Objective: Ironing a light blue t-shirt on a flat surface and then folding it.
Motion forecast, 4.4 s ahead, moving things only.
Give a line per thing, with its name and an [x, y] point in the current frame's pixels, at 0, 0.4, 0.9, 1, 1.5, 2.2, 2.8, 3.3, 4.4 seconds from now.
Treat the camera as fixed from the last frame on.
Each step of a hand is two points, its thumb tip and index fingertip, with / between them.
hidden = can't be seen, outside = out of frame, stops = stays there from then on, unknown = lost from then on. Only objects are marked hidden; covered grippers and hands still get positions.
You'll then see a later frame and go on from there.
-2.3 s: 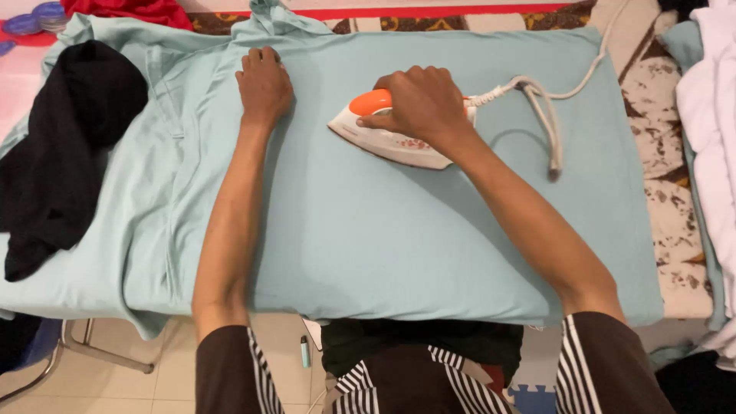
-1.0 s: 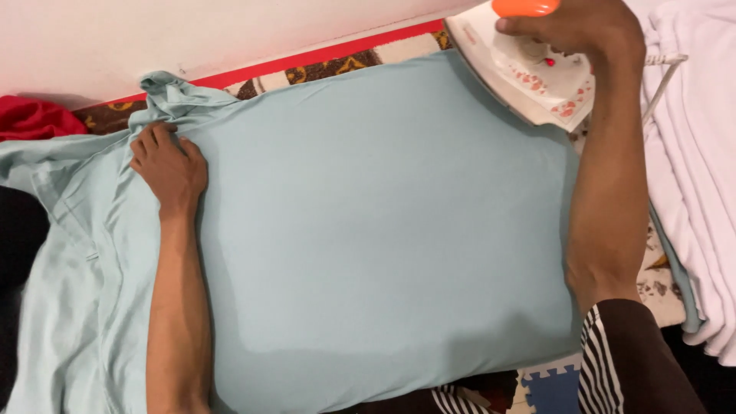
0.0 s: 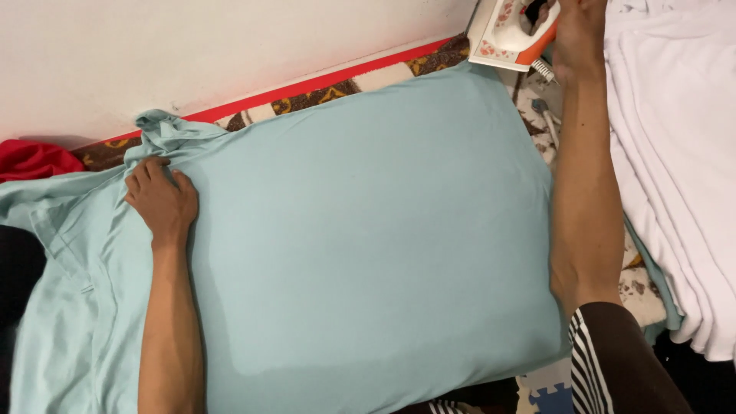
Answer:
white and orange iron: [514, 25] [531, 27] [527, 29] [531, 29] [543, 28] stops
left hand: [174, 174]/[166, 164] [174, 175]/[166, 164] [175, 176]/[166, 165] [174, 175]/[165, 165] [176, 174]/[167, 164] [176, 175]/[166, 166] [175, 172]/[178, 164] [149, 148]/[149, 145] [248, 163]/[236, 141]
right hand: outside outside outside/[568, 20] outside [431, 27]/outside [368, 118]/[374, 87] [367, 119]/[374, 87] [368, 117]/[372, 88] [371, 120]/[373, 108]

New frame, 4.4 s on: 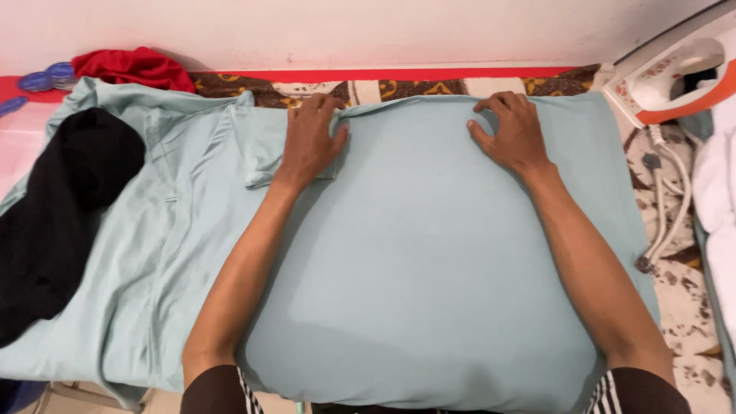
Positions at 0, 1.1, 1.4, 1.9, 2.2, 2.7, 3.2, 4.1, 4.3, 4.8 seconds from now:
light blue t-shirt: [385, 241] [382, 239] [387, 237] [372, 239] stops
left hand: [343, 129]/[341, 106] [227, 116]/[219, 130] [256, 123]/[241, 110] [257, 125]/[247, 113] [258, 126]/[247, 112] [241, 118]/[233, 105] [248, 161]/[211, 109] [264, 165]/[205, 111] [268, 194]/[227, 129] [255, 181]/[241, 114]
right hand: [470, 123]/[477, 111] [468, 125]/[474, 109] [471, 117]/[476, 110] [263, 190]/[262, 160] [272, 181]/[263, 190] [309, 147]/[316, 129] [317, 134]/[330, 109] [321, 146]/[324, 116] [330, 149]/[325, 113] [335, 151]/[332, 115]

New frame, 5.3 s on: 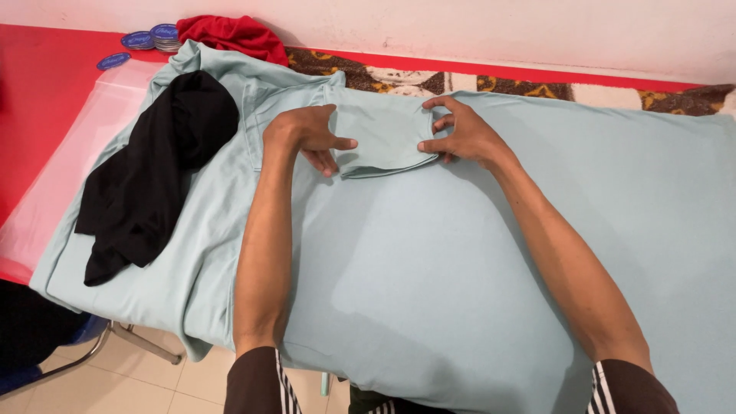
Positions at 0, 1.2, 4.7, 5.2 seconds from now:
left hand: [356, 147]/[326, 114] [343, 171]/[336, 176] [420, 152]/[413, 153] [360, 135]/[350, 144]
right hand: [424, 149]/[427, 110] [425, 173]/[420, 167] unknown

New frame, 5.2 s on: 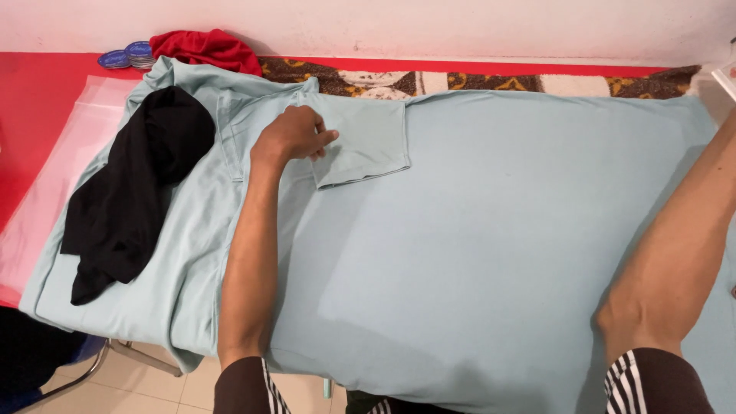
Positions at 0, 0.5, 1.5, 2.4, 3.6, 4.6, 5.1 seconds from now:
white and orange iron: hidden [625, 30] [391, 114] [369, 100] [360, 115] [350, 144] [336, 116]
left hand: [334, 139]/[324, 148] [317, 176]/[302, 176] [307, 181]/[301, 177] [289, 166]/[287, 179] [283, 168]/[277, 176] [265, 118]/[270, 141] [268, 154]/[239, 158]

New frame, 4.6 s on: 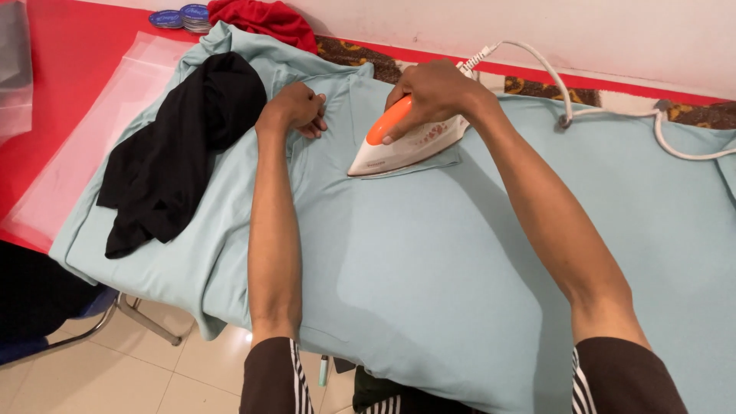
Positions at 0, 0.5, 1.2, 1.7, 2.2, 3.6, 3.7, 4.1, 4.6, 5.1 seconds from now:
white and orange iron: [409, 133] [393, 104] [399, 100] [403, 124] [419, 141] [434, 127] [439, 114] [426, 114] [413, 99] [414, 91]
left hand: [321, 97]/[322, 121] [318, 134]/[289, 134] [312, 127]/[290, 133] [312, 130]/[290, 134] [310, 129]/[303, 132] [355, 88]/[359, 82] [354, 86]/[359, 80] [345, 64]/[357, 73] [318, 57]/[335, 79] [316, 56]/[329, 93]
right hand: [384, 142]/[389, 126] [346, 88]/[384, 83] [355, 81]/[401, 76] [364, 129]/[406, 113] [395, 147]/[403, 134] [402, 125]/[425, 113] [400, 87]/[446, 92] [385, 92]/[432, 93] [373, 80]/[415, 75] [376, 73]/[420, 69]

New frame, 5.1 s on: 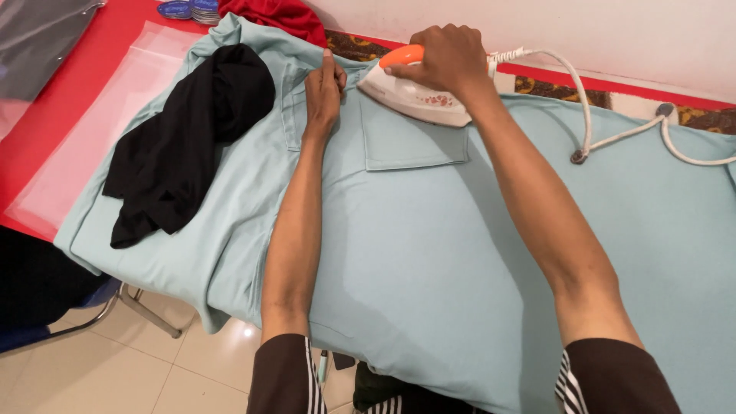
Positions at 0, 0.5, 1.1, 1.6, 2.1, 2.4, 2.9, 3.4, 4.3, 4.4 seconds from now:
white and orange iron: [423, 87] [430, 92] [431, 91] [432, 91] [433, 111] [448, 100] [506, 160] [673, 157] outside outside
left hand: [326, 49]/[338, 88] [328, 49]/[337, 90] [329, 50]/[339, 90] [330, 49]/[341, 90] [347, 56]/[343, 94] [361, 69]/[345, 95] [366, 85]/[354, 101] stops
right hand: [386, 68]/[430, 65] [392, 75]/[439, 70] [392, 75]/[434, 69] [394, 75]/[431, 66] [406, 115]/[422, 101] [412, 76]/[453, 78] [477, 159]/[526, 146] [648, 114]/[703, 148] [734, 150]/outside [708, 170]/outside

